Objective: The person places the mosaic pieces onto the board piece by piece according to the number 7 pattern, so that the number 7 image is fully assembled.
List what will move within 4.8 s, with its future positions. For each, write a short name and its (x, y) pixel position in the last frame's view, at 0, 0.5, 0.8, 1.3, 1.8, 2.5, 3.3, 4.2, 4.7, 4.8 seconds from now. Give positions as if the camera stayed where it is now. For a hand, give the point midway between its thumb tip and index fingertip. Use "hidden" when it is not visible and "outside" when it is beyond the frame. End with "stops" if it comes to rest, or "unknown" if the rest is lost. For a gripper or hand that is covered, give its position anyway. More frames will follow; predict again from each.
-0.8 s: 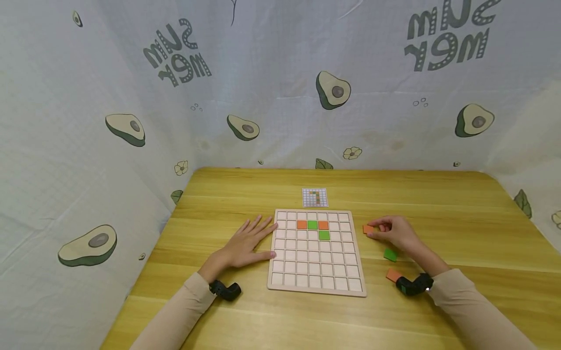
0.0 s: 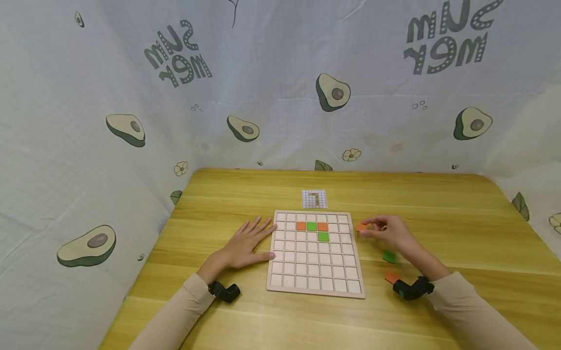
orange square mosaic tile: (361, 227) (352, 231) (344, 235) (335, 241) (327, 245) stops
right hand: (373, 230) (363, 233) (357, 239) (345, 244) (338, 247) (335, 250) (335, 250) (371, 240) (395, 250) (398, 252)

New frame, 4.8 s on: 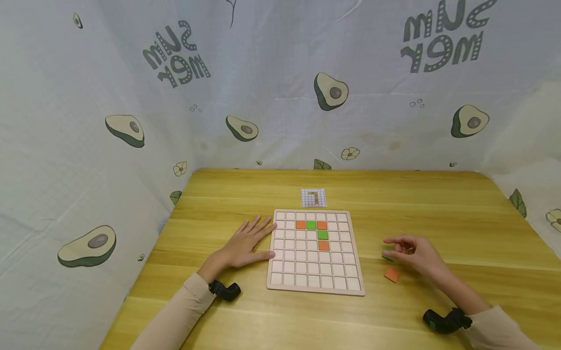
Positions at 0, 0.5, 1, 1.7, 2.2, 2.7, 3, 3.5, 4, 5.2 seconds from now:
green square mosaic tile: (387, 256) (389, 253) (388, 254) (387, 251) (374, 246) (351, 245) (338, 249) (327, 252) (325, 255) (324, 258)
right hand: (397, 249) (401, 256) (400, 258) (399, 253) (386, 248) (362, 248) (350, 252) (338, 255) (336, 258) (359, 252)

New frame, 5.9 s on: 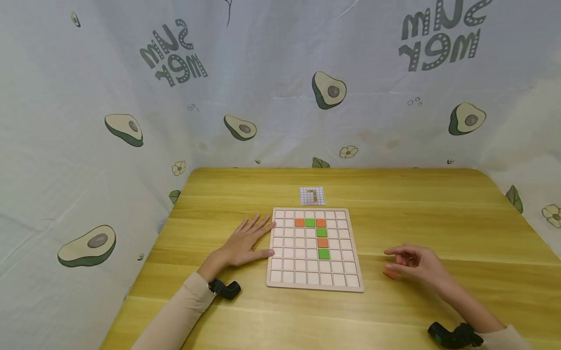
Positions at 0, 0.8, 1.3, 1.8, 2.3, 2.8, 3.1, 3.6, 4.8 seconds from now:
orange square mosaic tile: (391, 273) (389, 273) (388, 277) (388, 277) (387, 267) (366, 259) (351, 258) (332, 261) (323, 268)
right hand: (398, 261) (402, 275) (400, 282) (400, 280) (400, 270) (380, 262) (364, 262) (345, 264) (334, 272)

